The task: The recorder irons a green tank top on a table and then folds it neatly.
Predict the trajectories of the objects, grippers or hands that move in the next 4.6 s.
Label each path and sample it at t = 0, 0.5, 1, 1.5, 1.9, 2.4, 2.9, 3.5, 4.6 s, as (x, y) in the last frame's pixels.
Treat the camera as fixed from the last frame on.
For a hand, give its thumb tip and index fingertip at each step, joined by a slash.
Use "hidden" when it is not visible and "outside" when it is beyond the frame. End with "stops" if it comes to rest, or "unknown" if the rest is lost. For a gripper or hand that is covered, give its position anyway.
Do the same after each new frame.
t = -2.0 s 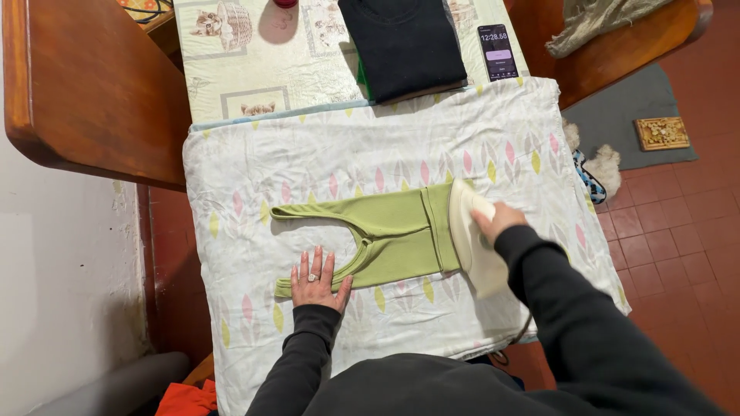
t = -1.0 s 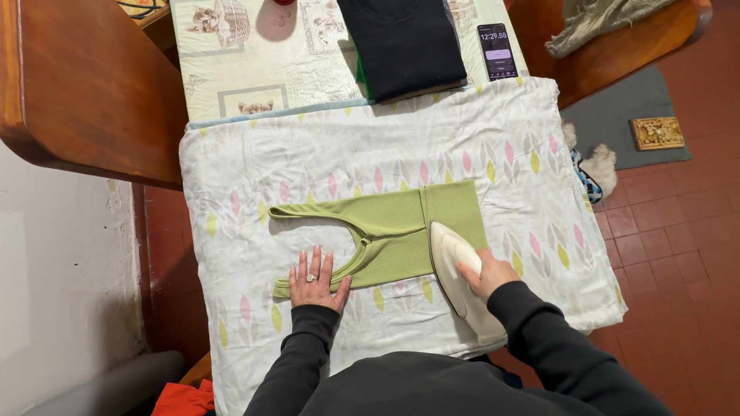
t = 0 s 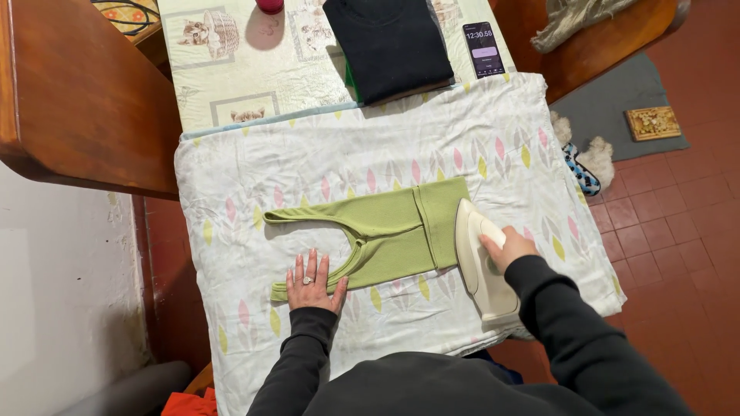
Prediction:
green tank top: (383, 237) (383, 237) (383, 237) (383, 237) (390, 237) (371, 238) (342, 247) (344, 252) (419, 234)
cream clothes iron: (484, 260) (481, 235) (531, 296) (602, 234) (603, 248) (577, 248) (593, 245) stops
left hand: (345, 278)/(326, 255) (344, 278)/(325, 254) (347, 280)/(328, 255) (465, 251)/(442, 244) (503, 223)/(478, 214) (431, 230)/(423, 223) (307, 250)/(306, 239) (314, 232)/(297, 208) (401, 278)/(405, 271)
right hand: (480, 235)/(501, 235) (479, 214)/(499, 214) (520, 278)/(539, 272) (595, 253)/(599, 244) (587, 280)/(588, 267) (561, 303)/(571, 302) (521, 314)/(525, 312) (400, 279)/(400, 259) (486, 241)/(478, 236)

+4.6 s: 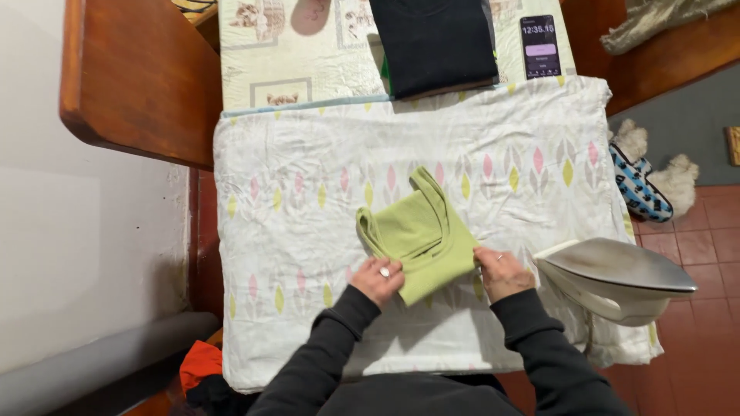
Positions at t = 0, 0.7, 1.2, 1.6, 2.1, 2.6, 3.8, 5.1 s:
green tank top: (421, 240) (424, 244) (430, 253) (430, 253) (425, 246) (430, 244) (413, 240) (419, 241)
cream clothes iron: (613, 281) (613, 281) (613, 281) (575, 297) (412, 308) (423, 309) (471, 257) (470, 270)
left hand: (391, 281)/(396, 274) (442, 314)/(448, 281) (407, 330)/(431, 311) (381, 325)/(388, 311) (364, 233)/(358, 212) (369, 214)/(364, 209) (418, 283)/(421, 249) (421, 176)/(430, 168)
right hand: (485, 260)/(477, 254) (456, 304)/(463, 264) (608, 324)/(635, 331) (578, 322)/(588, 320) (402, 317)/(420, 295) (413, 317)/(433, 292) (466, 238)/(486, 235) (466, 255)/(488, 246)

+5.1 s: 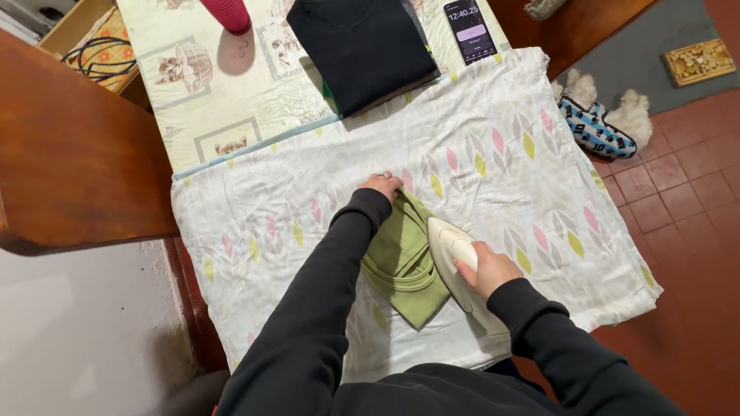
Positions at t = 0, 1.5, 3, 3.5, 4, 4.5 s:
cream clothes iron: (465, 275) (477, 275) (420, 340) (421, 355) (503, 323) (485, 273)
left hand: (392, 191)/(400, 181) (403, 300)/(407, 269) (372, 341)/(368, 338) (365, 333)/(362, 338) (419, 327)/(417, 316) (435, 323)/(429, 312)
right hand: (457, 263)/(476, 246) (466, 256)/(487, 246) (409, 348)/(423, 325) (417, 364)/(426, 338) (495, 312)/(506, 287) (474, 259)/(489, 244)

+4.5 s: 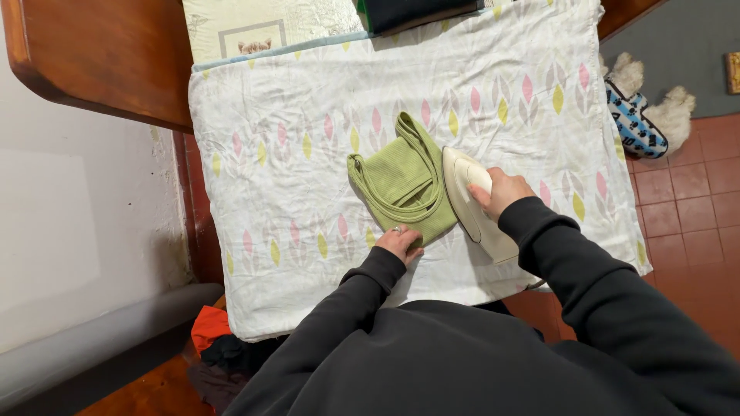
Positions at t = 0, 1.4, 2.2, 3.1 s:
green tank top: (405, 187) (413, 189) (418, 178) (434, 189)
cream clothes iron: (479, 203) (540, 252) (619, 209) (614, 185)
left hand: (421, 250)/(417, 238) (446, 237)/(446, 215) (431, 213)/(430, 202) (393, 166)/(367, 149)
right hand: (471, 188)/(490, 179) (534, 235)/(551, 224) (596, 239)/(614, 220) (480, 143)/(437, 149)

